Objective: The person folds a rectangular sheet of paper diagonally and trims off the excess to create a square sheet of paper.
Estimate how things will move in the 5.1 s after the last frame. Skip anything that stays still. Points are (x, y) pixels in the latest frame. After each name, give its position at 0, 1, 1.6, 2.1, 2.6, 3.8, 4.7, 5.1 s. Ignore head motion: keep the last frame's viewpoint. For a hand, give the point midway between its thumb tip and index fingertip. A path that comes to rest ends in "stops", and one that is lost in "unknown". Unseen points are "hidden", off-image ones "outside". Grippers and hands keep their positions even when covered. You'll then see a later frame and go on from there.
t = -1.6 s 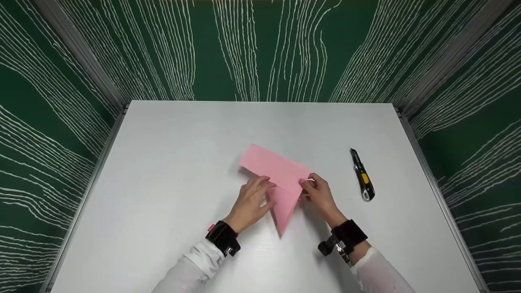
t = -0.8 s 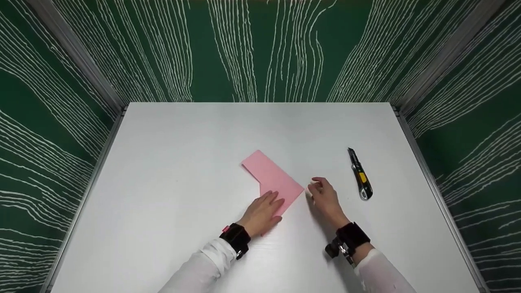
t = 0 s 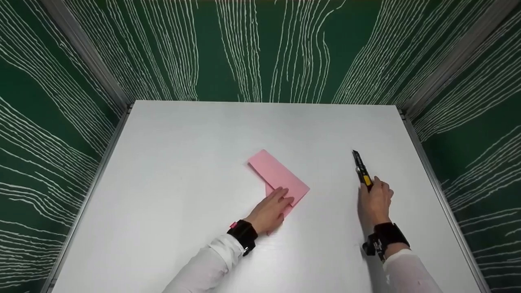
black and yellow utility knife: (364, 175) (346, 178) (336, 176) (332, 181) (332, 190) (322, 197) stops
left hand: (297, 203) (303, 198) (303, 197) (303, 195) (300, 190) (300, 195) (302, 200) (302, 201)
right hand: (379, 179) (362, 185) (348, 179) (344, 182) (344, 191) (333, 195) stops

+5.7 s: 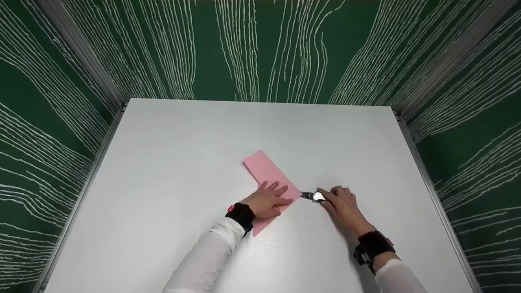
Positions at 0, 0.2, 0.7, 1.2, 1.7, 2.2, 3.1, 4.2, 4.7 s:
black and yellow utility knife: (321, 197) (321, 197) (319, 198) (316, 199) (317, 199) (313, 197) (311, 194) (307, 192) (304, 188)
right hand: (332, 195) (331, 194) (330, 196) (327, 197) (328, 197) (324, 195) (322, 193) (318, 190) (315, 186)

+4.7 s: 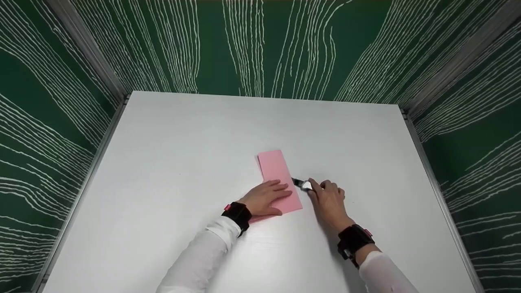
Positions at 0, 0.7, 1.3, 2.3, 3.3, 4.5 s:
pink paper sheet: (276, 187) (281, 197) (281, 196) (282, 198) hidden (282, 201)
black and yellow utility knife: (309, 186) (311, 184) (310, 183) (309, 178) (310, 176) (340, 173)
right hand: (320, 184) (322, 182) (321, 181) (320, 178) (320, 175) (352, 175)

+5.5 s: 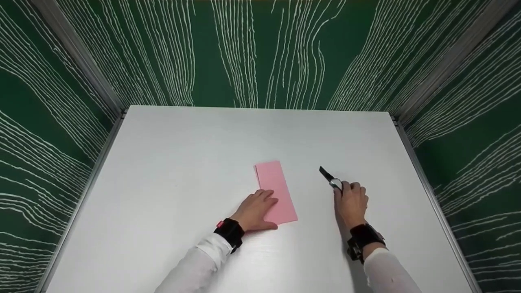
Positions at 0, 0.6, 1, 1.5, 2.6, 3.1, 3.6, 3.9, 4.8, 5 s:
narrow pink paper strip: (276, 192) (276, 192) (276, 192) (279, 190) (310, 193) stops
left hand: (287, 211) (284, 207) (280, 204) (281, 204) (275, 211) (273, 210) (268, 212) (266, 211) (260, 204) (257, 202)
right hand: (349, 185) (326, 185) (301, 202) (300, 199) (334, 196) (335, 199) (327, 194) (303, 199) (293, 194) (292, 190)

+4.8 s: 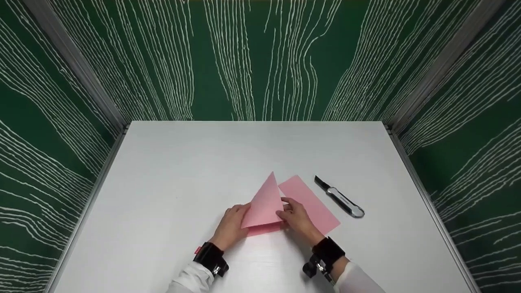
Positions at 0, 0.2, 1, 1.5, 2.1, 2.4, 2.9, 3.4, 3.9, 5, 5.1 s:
pink paper sheet: (265, 207) (264, 206) (261, 186) (258, 186) (254, 189) (253, 192) stops
left hand: (258, 214) (255, 212) (250, 198) (247, 185) (251, 190) (252, 194) (250, 196) (256, 196) (259, 201) (255, 211) (256, 209)
right hand: (290, 204) (289, 200) (291, 186) (292, 185) (292, 191) (291, 193) (290, 197) (285, 197) (273, 198) (272, 187) (273, 185)

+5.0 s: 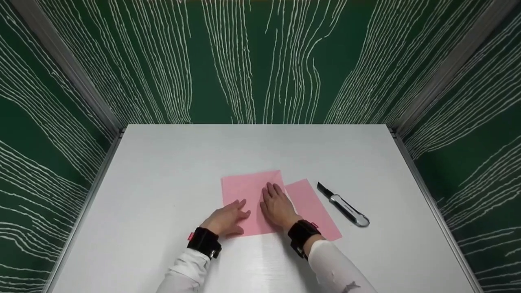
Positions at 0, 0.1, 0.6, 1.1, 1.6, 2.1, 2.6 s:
right hand: (274, 194) (274, 193) (277, 189) (278, 187) (279, 186) (271, 205) unknown

